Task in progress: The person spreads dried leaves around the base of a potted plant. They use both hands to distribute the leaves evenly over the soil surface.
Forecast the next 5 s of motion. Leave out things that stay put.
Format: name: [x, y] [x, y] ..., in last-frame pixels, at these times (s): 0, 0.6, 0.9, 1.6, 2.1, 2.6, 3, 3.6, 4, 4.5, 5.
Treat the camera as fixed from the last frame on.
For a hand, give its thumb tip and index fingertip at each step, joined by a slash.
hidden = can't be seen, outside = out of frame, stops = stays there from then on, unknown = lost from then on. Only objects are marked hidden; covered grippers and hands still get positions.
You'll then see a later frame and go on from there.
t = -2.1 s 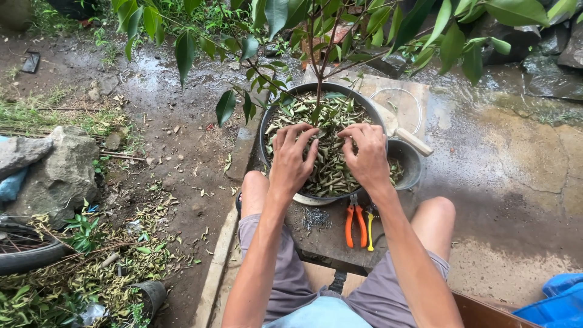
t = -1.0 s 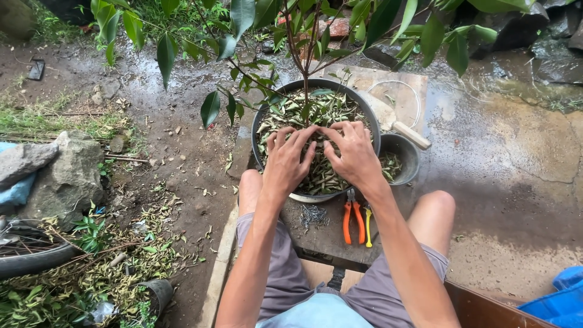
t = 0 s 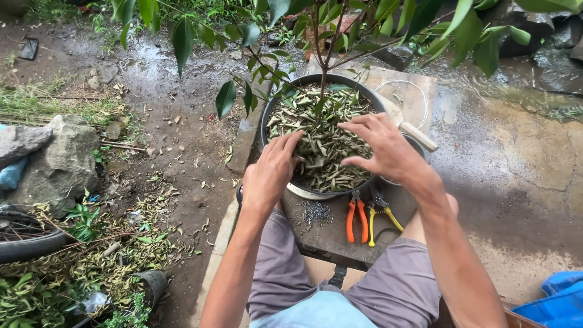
left hand: [297, 163]/[301, 134] [299, 166]/[299, 143] [275, 168]/[283, 164] [295, 154]/[291, 140] [292, 156]/[294, 142] [300, 148]/[300, 137] [313, 127]/[318, 122] [306, 126]/[316, 119] [311, 126]/[314, 124] [313, 129]/[314, 126] [319, 145]/[320, 140]
right hand: [339, 161]/[339, 126] [330, 156]/[319, 134] [288, 178]/[284, 162] [325, 181]/[312, 148] [345, 158]/[351, 133] [323, 166]/[318, 147] [315, 161]/[316, 150] [330, 142]/[325, 136] [338, 138]/[333, 134] [361, 134]/[361, 126] [414, 146]/[431, 132]

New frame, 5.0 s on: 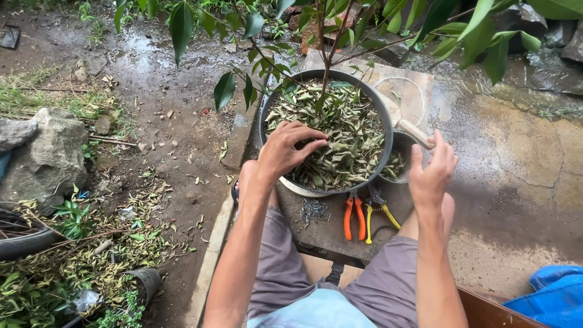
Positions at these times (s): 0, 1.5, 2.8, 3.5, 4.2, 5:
pile of dried leaves: [332, 150] [322, 150] [318, 145] [326, 147] [329, 148] [332, 149]
left hand: [321, 142]/[322, 138] [325, 142]/[322, 121] [310, 121]/[308, 123] [321, 135]/[319, 119] [321, 133]/[320, 126] [314, 130]/[316, 120]
right hand: [416, 145]/[433, 130] [333, 155]/[332, 122] [315, 163]/[312, 135] [334, 134]/[331, 119] [342, 131]/[340, 127] [364, 123]/[363, 116]

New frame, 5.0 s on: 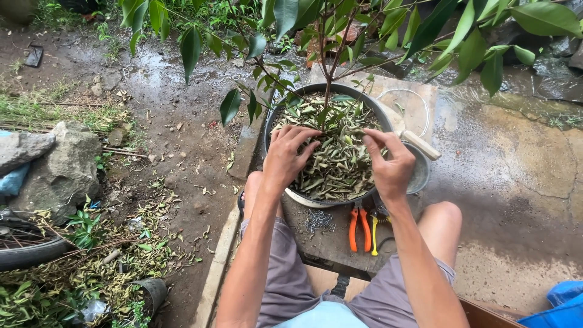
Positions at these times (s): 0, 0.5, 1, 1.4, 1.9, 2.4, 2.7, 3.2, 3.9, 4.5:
pile of dried leaves: [334, 162] [336, 165] [319, 161] [328, 159] [316, 154] [330, 161] [332, 162] [333, 163] [335, 165] [329, 163]
small pale green leaf: hidden hidden hidden hidden [375, 170] [375, 170] [375, 171] [378, 167] [372, 158] hidden
left hand: [317, 144]/[319, 134] [325, 158]/[326, 151] [309, 140]/[313, 136] [314, 143]/[316, 138] [303, 132]/[304, 131] [308, 136]/[309, 137] [309, 137]/[310, 139] [308, 137]/[312, 141] [318, 154]/[321, 156] [300, 178]/[306, 154]
right hand: [365, 137]/[365, 131] [420, 170]/[420, 161] [321, 168]/[320, 154] [343, 154]/[350, 133] [309, 170]/[311, 153] [370, 162]/[369, 146] [384, 176]/[383, 164] [386, 176]/[385, 166] [371, 173]/[375, 152] [353, 157]/[356, 130]

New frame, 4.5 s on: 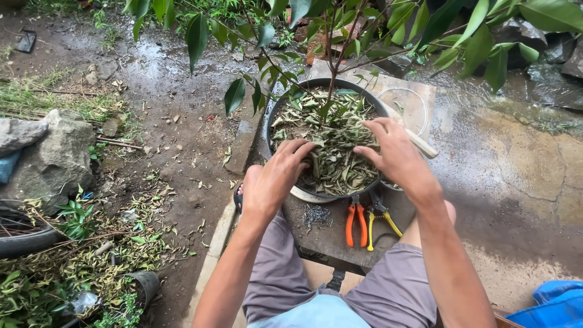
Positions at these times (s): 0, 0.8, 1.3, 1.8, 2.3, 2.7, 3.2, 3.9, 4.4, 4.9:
left hand: [305, 172]/[312, 148] [318, 145]/[326, 126] [307, 145]/[321, 124] [315, 151]/[333, 141] [315, 152]/[332, 142] [332, 155]/[332, 142] [332, 159]/[333, 146] [329, 159]/[330, 145] [327, 156]/[326, 146] [330, 158]/[335, 141]
right hand: [359, 153]/[362, 126] [335, 148]/[341, 122] [338, 150]/[337, 139] [347, 139]/[348, 138] [353, 142]/[356, 139] [349, 138]/[353, 136] [345, 146]/[346, 139] [355, 146]/[354, 140] [410, 159]/[414, 151] [402, 164]/[402, 151]

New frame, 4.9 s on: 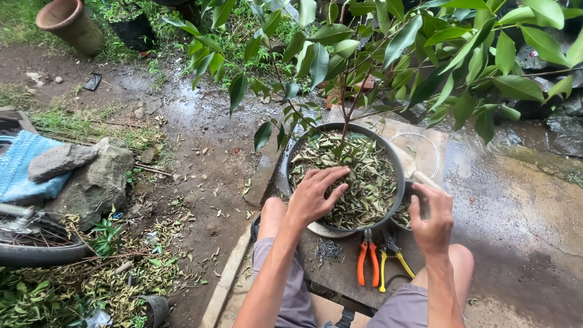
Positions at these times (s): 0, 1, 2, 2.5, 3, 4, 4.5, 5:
pile of dried leaves: [356, 188] [349, 181] [340, 178] [347, 183] [351, 177] [343, 177] [345, 177] [349, 183]
left hand: [346, 186]/[350, 171] [346, 186]/[347, 166] [346, 182]/[327, 158] [344, 218]/[343, 174] [337, 182]/[349, 162] [332, 177]/[339, 166] [342, 176]/[345, 171] [343, 179]/[344, 171]
right hand: [416, 198]/[415, 186] [354, 210]/[357, 170] [343, 198]/[350, 168] [355, 205]/[353, 171] [359, 187]/[361, 160] [351, 172]/[348, 165] [346, 178]/[350, 162] [369, 175]/[373, 162]

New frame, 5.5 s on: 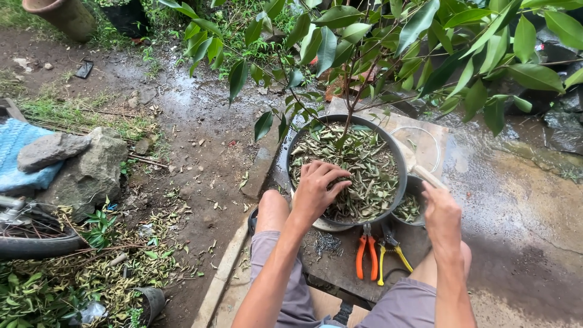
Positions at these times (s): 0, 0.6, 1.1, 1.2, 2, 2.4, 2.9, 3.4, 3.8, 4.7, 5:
pile of dried leaves: [354, 182] [343, 179] [346, 176] [351, 176] [353, 175] [349, 175] [348, 173] [344, 175] [346, 179] [351, 179] [354, 180]
left hand: [349, 183]/[348, 176] [341, 173]/[343, 159] [329, 184]/[335, 164] [331, 182]/[344, 161] [352, 207]/[341, 157] [332, 172]/[348, 150] [350, 172]/[344, 170] [336, 169]/[341, 156] [335, 167]/[335, 152] [352, 182]/[351, 169] [349, 179]/[348, 176]
right hand: [429, 195]/[422, 185] [334, 208]/[342, 172] [356, 183]/[366, 154] [351, 200]/[363, 167] [357, 182]/[377, 149] [345, 189]/[354, 162] [344, 190]/[359, 151] [351, 172]/[351, 157] [360, 172]/[360, 153] [358, 175]/[359, 172] [363, 169]/[365, 163]

